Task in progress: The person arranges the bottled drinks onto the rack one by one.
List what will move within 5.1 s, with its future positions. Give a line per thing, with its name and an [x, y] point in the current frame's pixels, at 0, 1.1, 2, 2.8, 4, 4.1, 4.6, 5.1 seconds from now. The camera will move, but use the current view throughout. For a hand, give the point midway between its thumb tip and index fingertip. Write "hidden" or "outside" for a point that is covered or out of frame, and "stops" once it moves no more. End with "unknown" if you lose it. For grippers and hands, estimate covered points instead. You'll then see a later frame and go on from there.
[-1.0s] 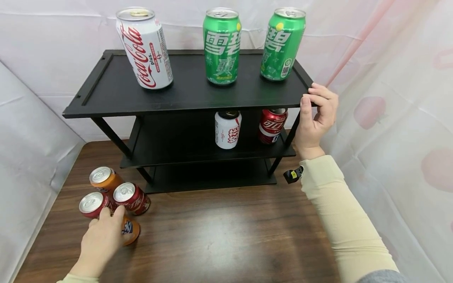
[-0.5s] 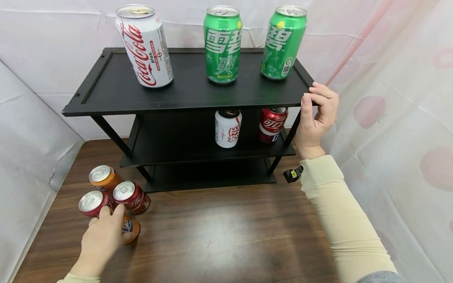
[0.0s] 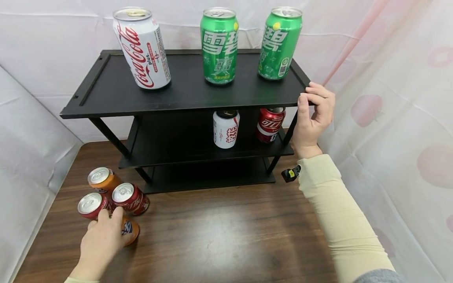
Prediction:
orange Fanta can: [128, 230] [135, 231] [140, 227] [145, 209] [141, 172] [142, 170] [145, 157] [151, 147]
left hand: [123, 228] [127, 230] [137, 227] [145, 208] [140, 169] [141, 166] [144, 153] [151, 140]

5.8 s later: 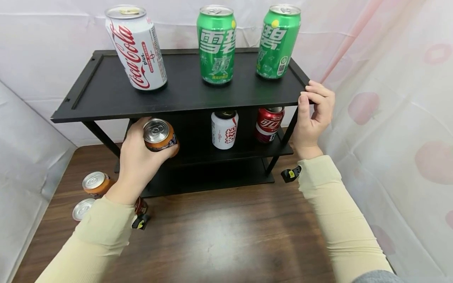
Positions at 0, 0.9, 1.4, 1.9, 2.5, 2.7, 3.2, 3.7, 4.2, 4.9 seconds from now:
left hand: [161, 131] [159, 123] [159, 122] [159, 123] [158, 123] [159, 123] [152, 126] [136, 154] [124, 182] [117, 204]

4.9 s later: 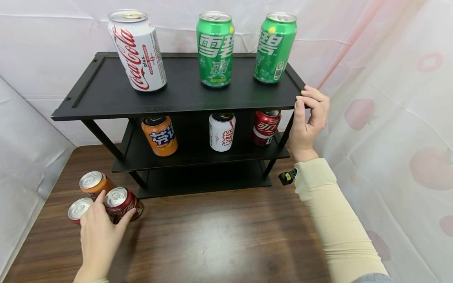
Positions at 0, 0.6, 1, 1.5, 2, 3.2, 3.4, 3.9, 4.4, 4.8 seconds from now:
red Coca-Cola can: [80, 211] [80, 211] [80, 211] [80, 211] [92, 207] [98, 215] [101, 216] [104, 220] [106, 222] [106, 224]
left hand: [114, 204] [115, 208] [109, 210] [102, 212] [96, 206] [95, 217] [97, 218] [96, 224] [102, 227] [101, 228]

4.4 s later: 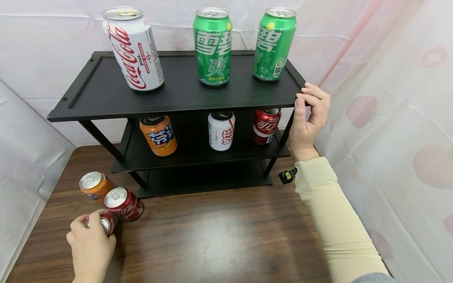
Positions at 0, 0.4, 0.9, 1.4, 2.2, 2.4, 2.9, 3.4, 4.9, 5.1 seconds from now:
red Coca-Cola can: [103, 223] [103, 225] [102, 227] [102, 229] [110, 231] [112, 230] [124, 228] [134, 224] [156, 219] [158, 219]
left hand: [102, 227] [101, 229] [99, 230] [98, 230] [106, 227] [108, 227] [123, 225] [134, 223] [157, 218] [158, 218]

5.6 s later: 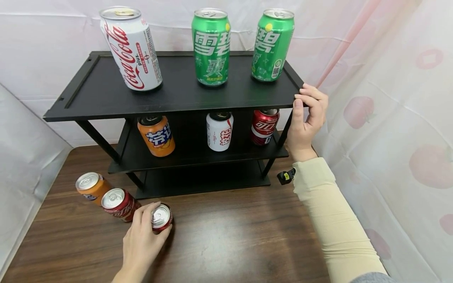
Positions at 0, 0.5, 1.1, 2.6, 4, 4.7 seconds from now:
red Coca-Cola can: [161, 217] [170, 214] [180, 211] [198, 197] [218, 186] [227, 184]
left hand: [161, 218] [170, 213] [180, 211] [200, 196] [220, 187] [228, 184]

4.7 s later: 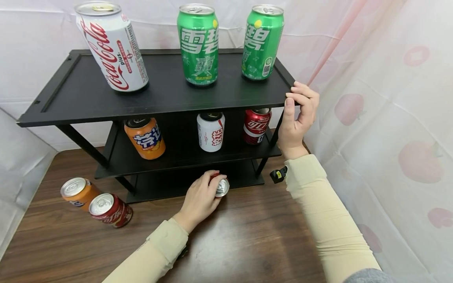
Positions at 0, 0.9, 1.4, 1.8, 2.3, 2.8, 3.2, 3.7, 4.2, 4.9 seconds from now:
red Coca-Cola can: [220, 185] [237, 179] [244, 177] [247, 173] [248, 170] [249, 167] stops
left hand: [221, 186] [237, 180] [245, 177] [247, 173] [248, 170] [247, 166] stops

